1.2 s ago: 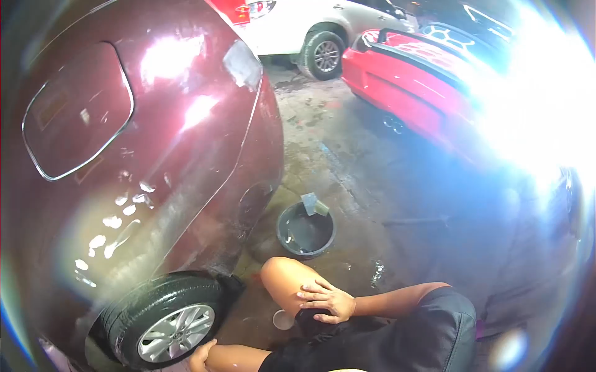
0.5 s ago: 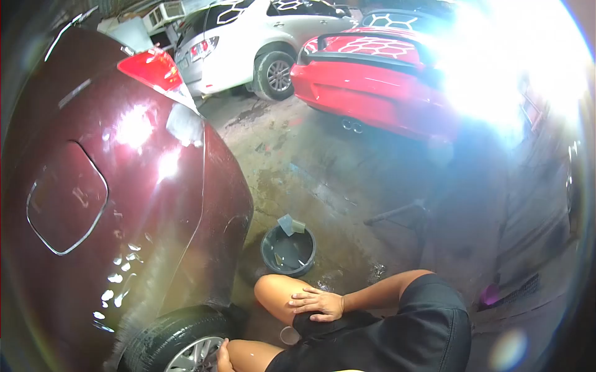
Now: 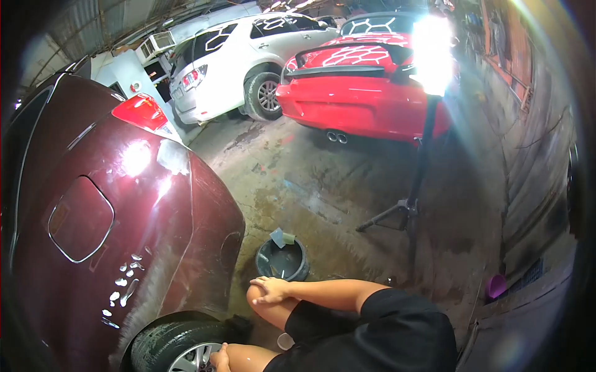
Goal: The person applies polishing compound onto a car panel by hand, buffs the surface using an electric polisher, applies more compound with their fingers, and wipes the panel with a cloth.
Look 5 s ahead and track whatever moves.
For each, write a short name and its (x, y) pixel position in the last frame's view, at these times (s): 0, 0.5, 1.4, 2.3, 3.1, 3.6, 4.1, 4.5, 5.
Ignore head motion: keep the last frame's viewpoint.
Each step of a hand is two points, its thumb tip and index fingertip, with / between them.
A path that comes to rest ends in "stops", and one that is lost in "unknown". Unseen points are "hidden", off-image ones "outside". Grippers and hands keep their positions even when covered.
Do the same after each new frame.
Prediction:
left hand: (224, 342)/(218, 353) (223, 348)/(218, 358) (234, 278)/(252, 271) (230, 290)/(249, 281) (231, 288)/(251, 278) (233, 292)/(252, 283) (229, 299)/(246, 289) (232, 295)/(246, 285) (238, 290)/(254, 280)
right hand: (256, 304)/(251, 281) (256, 283)/(256, 294) (230, 279)/(223, 284) (231, 290)/(232, 305) (231, 296)/(229, 307) (237, 303)/(232, 306) (228, 298)/(231, 313) (233, 293)/(234, 309) (238, 287)/(238, 303)

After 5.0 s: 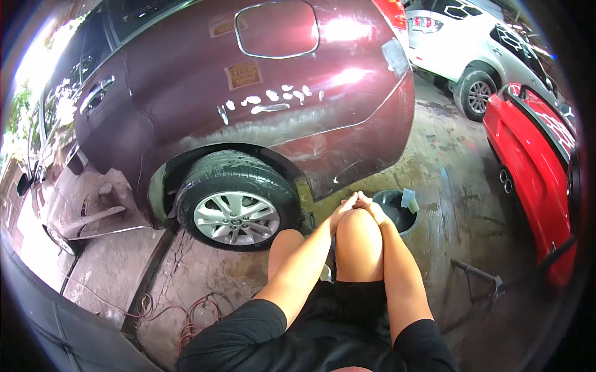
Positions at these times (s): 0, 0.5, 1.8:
left hand: (356, 193)/(373, 201) (361, 187)/(375, 195) (231, 84)/(219, 66)

